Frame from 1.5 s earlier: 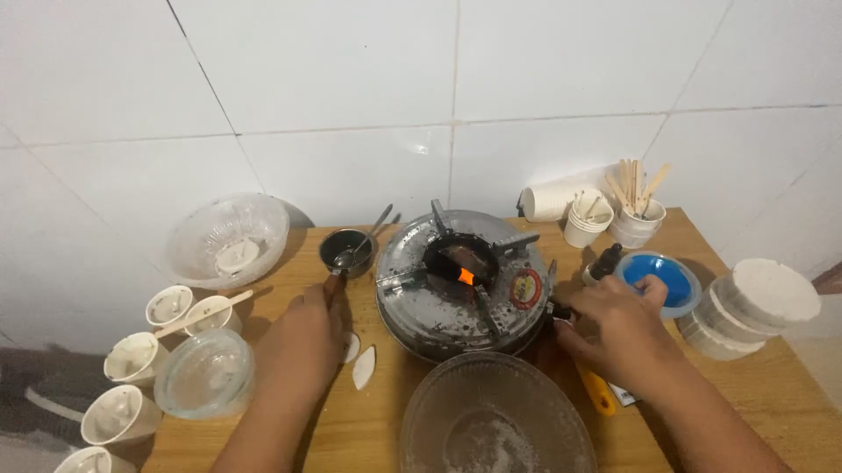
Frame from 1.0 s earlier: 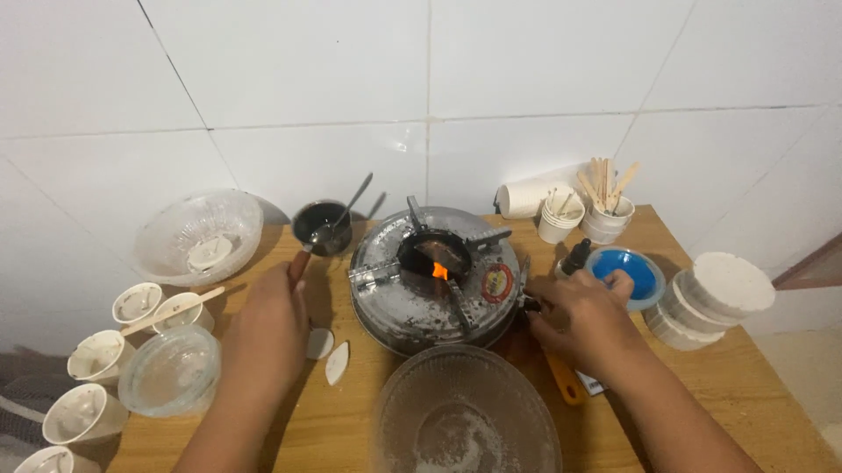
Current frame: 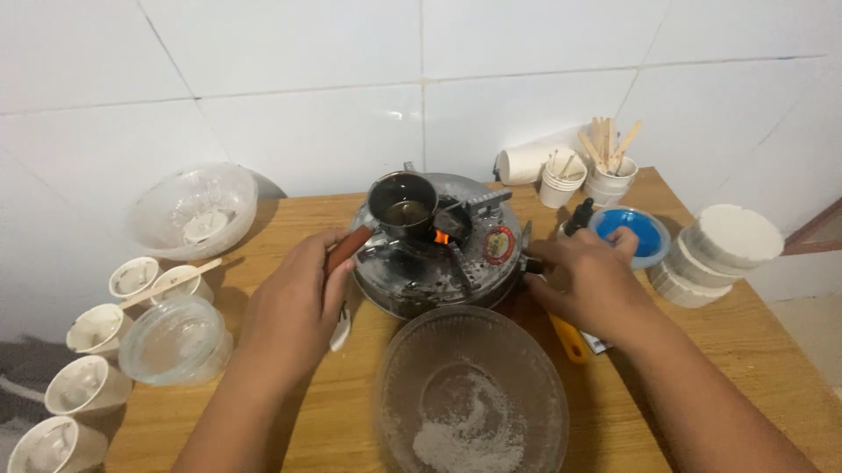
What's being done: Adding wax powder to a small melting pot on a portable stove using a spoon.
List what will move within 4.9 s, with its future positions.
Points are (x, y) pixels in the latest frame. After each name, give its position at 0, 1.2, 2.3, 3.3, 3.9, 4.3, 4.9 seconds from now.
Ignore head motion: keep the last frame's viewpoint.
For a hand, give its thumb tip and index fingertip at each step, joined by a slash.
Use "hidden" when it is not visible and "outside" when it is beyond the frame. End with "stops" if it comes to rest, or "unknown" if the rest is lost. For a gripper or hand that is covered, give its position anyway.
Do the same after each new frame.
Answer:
small black melting pot with wooden handle: (403, 205) (422, 218) stops
small metal spoon: (441, 210) (459, 217) (459, 217) hidden hidden (446, 193) (456, 129)
clear ribbed plastic bowl of wax powder: (470, 397) (470, 397) (483, 397) (289, 95) (255, 95) (276, 106) (350, 119)
left hand: (357, 263)/(344, 234) (357, 273)/(327, 230) (406, 380)/(440, 338) (213, 88)/(229, 84) (190, 109)/(201, 89) (216, 101)/(204, 104) (283, 82)/(288, 115)
right hand: (528, 284)/(527, 259) (536, 282)/(534, 257) (517, 330)/(565, 348) (456, 257)/(442, 234) (423, 190)/(428, 200) (463, 166)/(453, 161) (495, 110)/(487, 90)

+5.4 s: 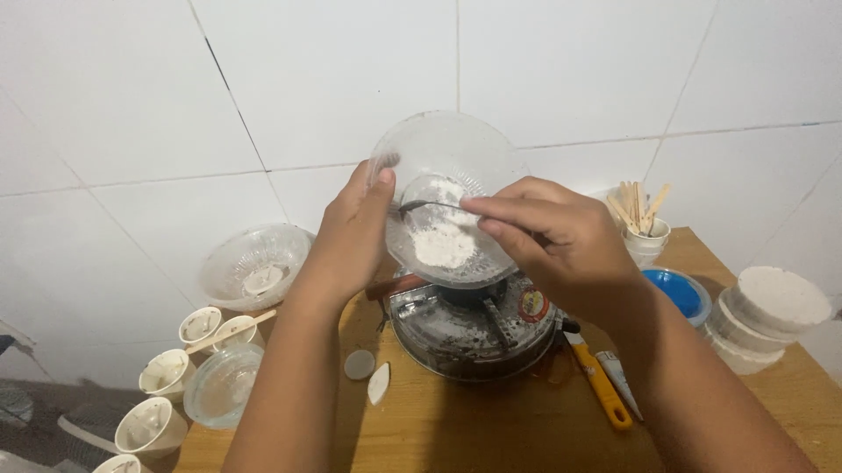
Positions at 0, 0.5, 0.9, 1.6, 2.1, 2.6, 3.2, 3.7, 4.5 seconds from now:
small metal spoon: (447, 205) (467, 201) (456, 214) (489, 192) (476, 224) (456, 230) (496, 207) (504, 240) (495, 233)
clear ribbed plastic bowl of wax powder: (450, 200) (426, 192) (426, 194) (427, 196) (411, 197) (415, 202) (364, 195) (344, 190) (359, 191)
left hand: (385, 168)/(400, 154) (357, 177)/(381, 156) (355, 186)/(378, 163) (351, 192)/(385, 171) (355, 197)/(356, 165) (361, 200)/(358, 186) (314, 186)/(304, 181) (284, 181)/(278, 182) (304, 180)/(296, 175)
right hand: (490, 225)/(464, 206) (516, 208)/(493, 201) (505, 223)/(481, 216) (525, 182)/(503, 182) (511, 197)/(492, 206) (503, 199)/(485, 207) (553, 170)/(532, 179) (536, 200)/(522, 211) (524, 203)/(512, 207)

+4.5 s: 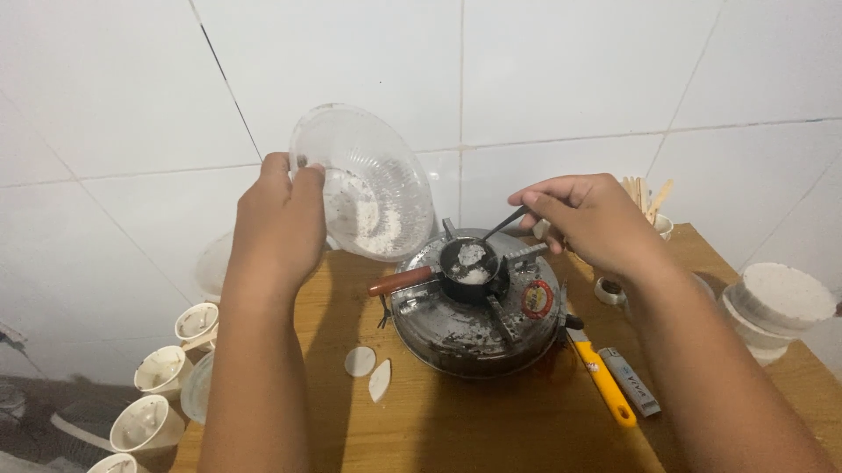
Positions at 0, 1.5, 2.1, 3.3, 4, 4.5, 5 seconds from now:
small metal spoon: (500, 226) (490, 183) (462, 222) (501, 206) (500, 241) (520, 248) (495, 251)
clear ribbed plastic bowl of wax powder: (362, 183) (421, 176) (400, 176) (341, 181) (356, 187) (439, 333) (520, 440)
left hand: (306, 170)/(296, 166) (361, 177)/(367, 142) (348, 181)/(341, 164) (286, 164)/(258, 163) (293, 169)/(278, 166) (352, 279)/(386, 265) (447, 397)/(456, 404)
right hand: (530, 196)/(518, 200) (536, 169)/(506, 176) (507, 201)/(484, 226) (562, 166)/(531, 183) (525, 221)/(511, 224) (540, 250)/(553, 267) (514, 247)/(529, 262)

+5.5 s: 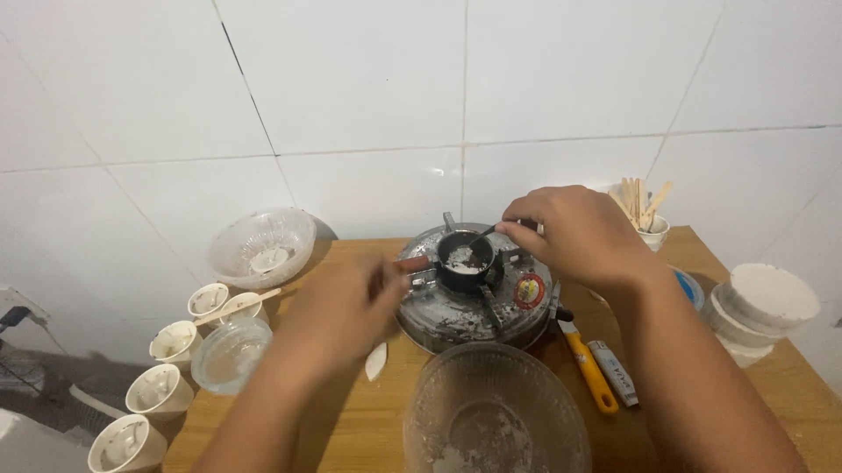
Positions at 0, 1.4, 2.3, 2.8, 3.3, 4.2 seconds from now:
small metal spoon: (483, 235) (487, 224) (498, 232) (501, 243) (496, 249) (494, 245)
left hand: (403, 287)/(391, 299) (409, 270)/(396, 265) (414, 272)/(397, 260) stops
right hand: (505, 225)/(504, 225) (514, 208)/(508, 216) (523, 212)/(523, 228) (531, 232)/(520, 234) (526, 237)/(523, 254) (522, 238)/(518, 241)

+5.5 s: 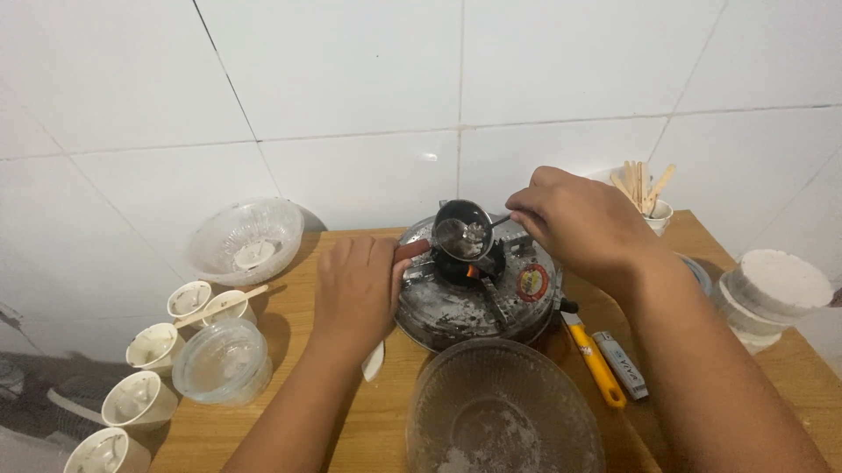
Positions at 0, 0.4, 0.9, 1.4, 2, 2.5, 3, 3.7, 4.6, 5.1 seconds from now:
small metal spoon: (496, 222) (493, 239) (485, 232) (496, 225) (499, 246) (494, 244) (492, 250) (501, 230) (491, 246) (507, 231)
right hand: (520, 213)/(519, 220) (514, 226)/(515, 240) (504, 222)/(513, 239) (517, 209)/(515, 223) (523, 231)/(528, 256) (509, 222)/(521, 260) (512, 229)/(519, 260) (534, 222)/(522, 226) (512, 231)/(501, 243) (536, 218)/(532, 216)

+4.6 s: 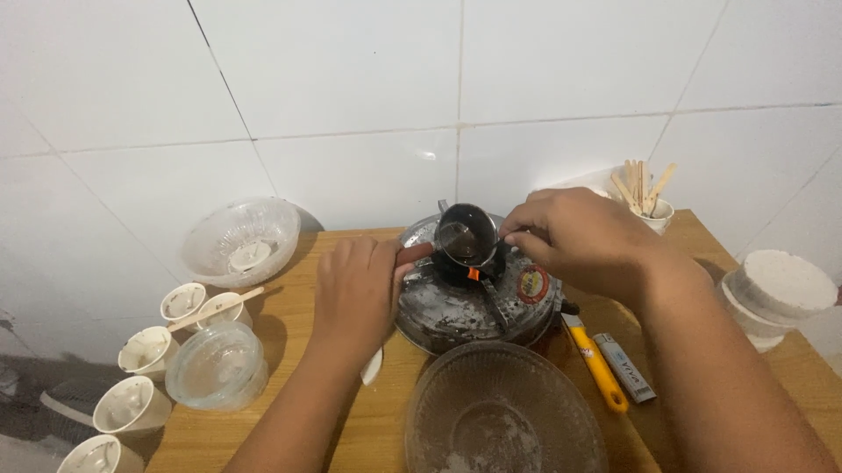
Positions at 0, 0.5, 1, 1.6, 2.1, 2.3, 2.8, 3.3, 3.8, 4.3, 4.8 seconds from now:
small metal spoon: (492, 246) (508, 230) (500, 244) (496, 243) (494, 244) (496, 243) (494, 248) (493, 247) (494, 232) (497, 214) (477, 233)
right hand: (513, 230)/(502, 243) (538, 217)/(534, 215) (523, 227)/(513, 235) (498, 222)/(485, 218) (500, 217)/(487, 218) (509, 215)/(494, 219) (507, 215)/(496, 230) (506, 220)/(496, 232) (507, 210)/(496, 215) (518, 194)/(508, 203) (500, 210)/(486, 219)

